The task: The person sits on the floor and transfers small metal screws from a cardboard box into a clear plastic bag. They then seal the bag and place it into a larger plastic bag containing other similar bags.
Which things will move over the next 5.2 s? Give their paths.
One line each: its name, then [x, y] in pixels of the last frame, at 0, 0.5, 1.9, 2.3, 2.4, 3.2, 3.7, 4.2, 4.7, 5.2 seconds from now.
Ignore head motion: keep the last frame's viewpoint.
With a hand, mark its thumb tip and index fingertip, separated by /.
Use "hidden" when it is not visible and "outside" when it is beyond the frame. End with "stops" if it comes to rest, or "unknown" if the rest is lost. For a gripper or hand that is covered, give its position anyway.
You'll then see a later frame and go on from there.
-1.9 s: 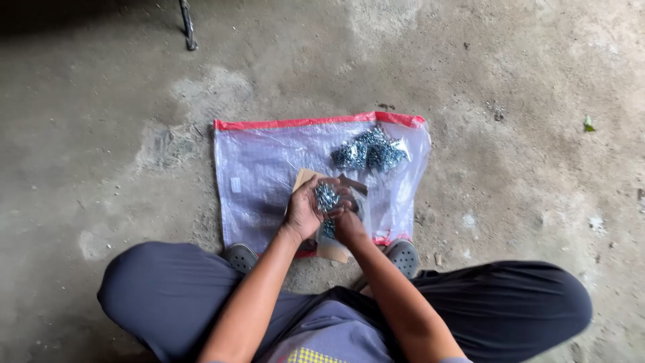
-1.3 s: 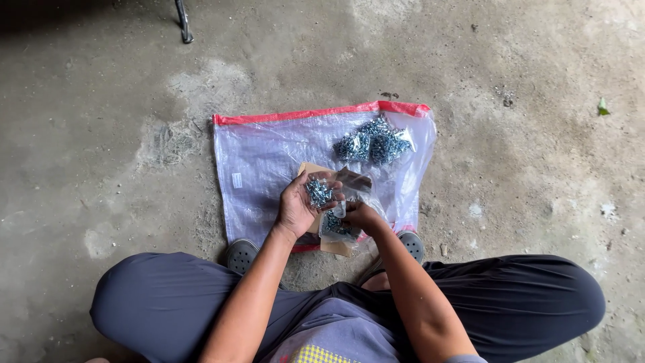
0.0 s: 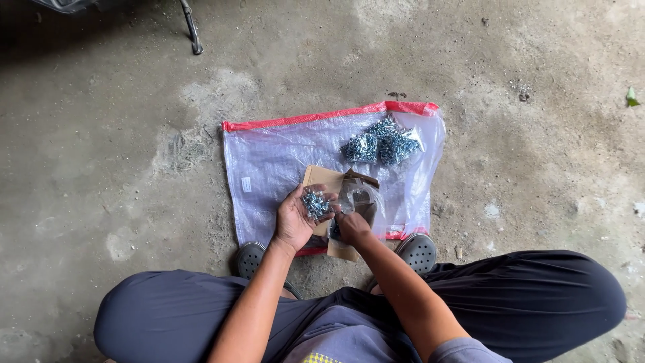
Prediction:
small clear plastic bag of screws: [315, 205] [320, 198] [324, 192] stops
left hand: [300, 185]/[324, 186] [306, 179]/[329, 181] [310, 172]/[334, 175] stops
right hand: [342, 232]/[340, 209] [361, 221]/[357, 219] [369, 218]/[357, 218] [371, 228]/[357, 218] [369, 229]/[356, 217] [369, 224]/[357, 215] [375, 222]/[358, 213] [370, 227]/[358, 212] [370, 226]/[357, 214] [364, 220]/[357, 213]

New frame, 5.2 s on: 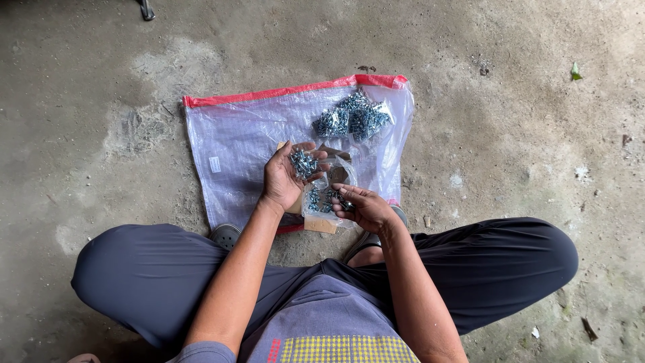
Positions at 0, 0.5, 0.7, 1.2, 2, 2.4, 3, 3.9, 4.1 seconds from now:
small clear plastic bag of screws: [303, 163] [304, 163] [304, 163] [316, 168] [312, 168] [305, 168] [298, 170] stops
left hand: [289, 142]/[313, 145] [288, 142]/[313, 145] [288, 142]/[312, 145] [304, 145]/[328, 151] [294, 146]/[319, 149] [285, 147]/[311, 149] [275, 151]/[303, 151] stops
right hand: [342, 191]/[334, 185] [337, 194]/[331, 189] [346, 198]/[344, 195] [355, 160]/[352, 156] [368, 160]/[369, 149] [310, 210]/[314, 187] [323, 202]/[315, 190] [331, 185]/[328, 184] [340, 184]/[331, 183]

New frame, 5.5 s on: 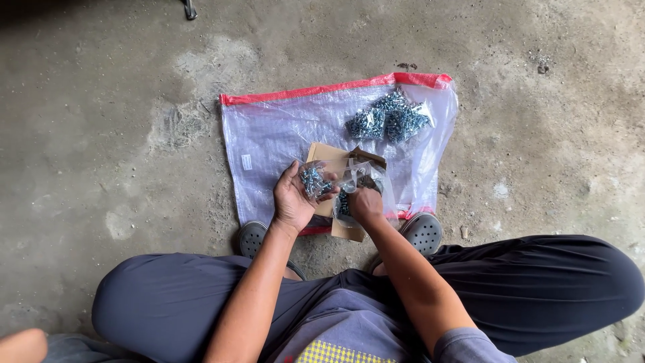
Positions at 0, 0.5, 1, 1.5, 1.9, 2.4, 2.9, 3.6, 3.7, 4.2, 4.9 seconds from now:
small clear plastic bag of screws: [315, 182] [318, 176] [329, 179] [336, 179] [334, 181] [327, 177] [327, 176] [323, 176] [323, 175] [316, 184] [319, 178]
left hand: [294, 163]/[323, 163] [299, 158]/[324, 158] [311, 158]/[339, 160] [316, 157]/[344, 159] [311, 156]/[340, 159] [312, 154]/[337, 160] [319, 157]/[330, 161] [311, 158]/[327, 159] [310, 158]/[327, 159] [301, 166]/[320, 166] [302, 162]/[321, 161]
right hand: [352, 201]/[356, 204] [358, 205]/[364, 208] [370, 179]/[370, 170] [362, 180]/[349, 172] [372, 169]/[377, 176] [355, 205]/[360, 209] [344, 204]/[347, 194] [362, 189]/[355, 193] [366, 188]/[354, 192] [348, 209]/[347, 203] [348, 195]/[354, 196]

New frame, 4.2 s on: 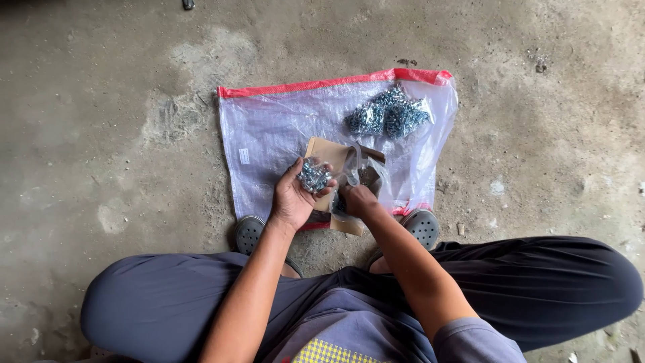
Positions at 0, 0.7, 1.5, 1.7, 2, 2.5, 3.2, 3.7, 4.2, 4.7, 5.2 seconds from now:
small clear plastic bag of screws: [314, 177] [318, 172] [321, 170] [321, 170] [326, 173] [336, 176] [345, 173] [346, 173] [331, 171] stops
handful of metal screws: hidden hidden [372, 200] [373, 201] [372, 190] [371, 164] [360, 168] hidden hidden hidden hidden
left hand: [300, 159]/[319, 159] [301, 155]/[320, 155] [306, 151]/[326, 153] [307, 151]/[326, 153] [317, 153]/[333, 155] [326, 157]/[344, 160] [331, 154]/[350, 158] [332, 152]/[350, 155] [315, 152]/[333, 156] [307, 154]/[326, 158] [309, 153]/[329, 156]
right hand: [345, 205]/[344, 199] [346, 191]/[351, 192] [385, 192]/[361, 187] [383, 191]/[360, 188] [385, 205]/[375, 204] [375, 167]/[364, 165] [369, 176]/[360, 157] [378, 155]/[381, 156] [343, 197]/[347, 192] [341, 197]/[343, 198] [361, 190]/[352, 193]

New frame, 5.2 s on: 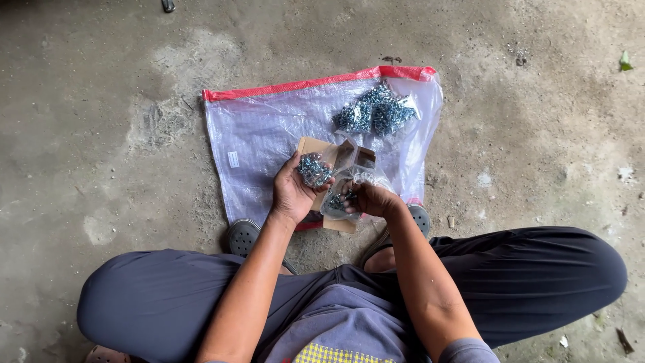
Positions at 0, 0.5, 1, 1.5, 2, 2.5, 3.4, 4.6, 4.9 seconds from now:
handful of metal screws: [350, 197] [349, 195] hidden hidden hidden [359, 163] hidden hidden hidden
left hand: [296, 153]/[317, 155] [295, 156]/[316, 157] [292, 155]/[313, 157] [293, 154]/[314, 155] [307, 151]/[327, 155] [311, 151]/[332, 156] [301, 148]/[318, 153] stops
right hand: [351, 188]/[342, 191] [354, 180]/[332, 185] [341, 190]/[349, 192] [336, 192]/[342, 195] [383, 170]/[382, 170] [360, 170]/[351, 162] [338, 201]/[339, 190] [352, 178]/[336, 188] [339, 188]/[345, 189]

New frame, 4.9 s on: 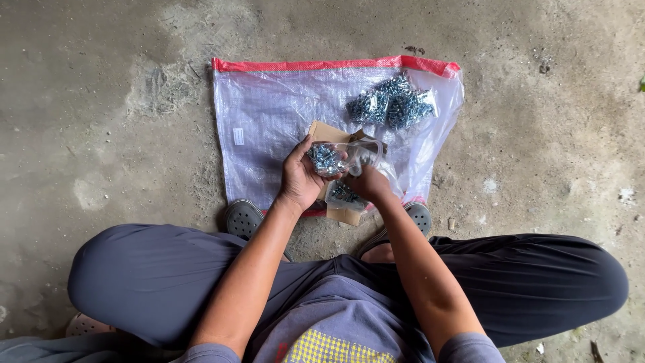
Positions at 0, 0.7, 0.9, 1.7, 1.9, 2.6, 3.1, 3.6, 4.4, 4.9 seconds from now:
small clear plastic bag of screws: [326, 158] [328, 153] [328, 155] [330, 156] [335, 156] [342, 163] [343, 164] [325, 164] stops
handful of metal screws: [352, 187] [349, 188] [348, 188] hidden hidden [384, 155] hidden hidden hidden hidden
left hand: [311, 135]/[330, 143] [312, 131]/[332, 138] [313, 134]/[333, 141] [316, 134]/[334, 141] [321, 135]/[340, 142] [330, 141]/[351, 149] [329, 139]/[353, 150] [307, 127]/[330, 150] stops
right hand: [344, 178]/[350, 180] [350, 176]/[351, 185] [344, 176]/[340, 183] [365, 192]/[362, 191] [391, 188]/[385, 183] [382, 160]/[376, 151] [387, 162]/[389, 142] [366, 189]/[360, 184] [344, 188]/[340, 190] [356, 176]/[346, 179]

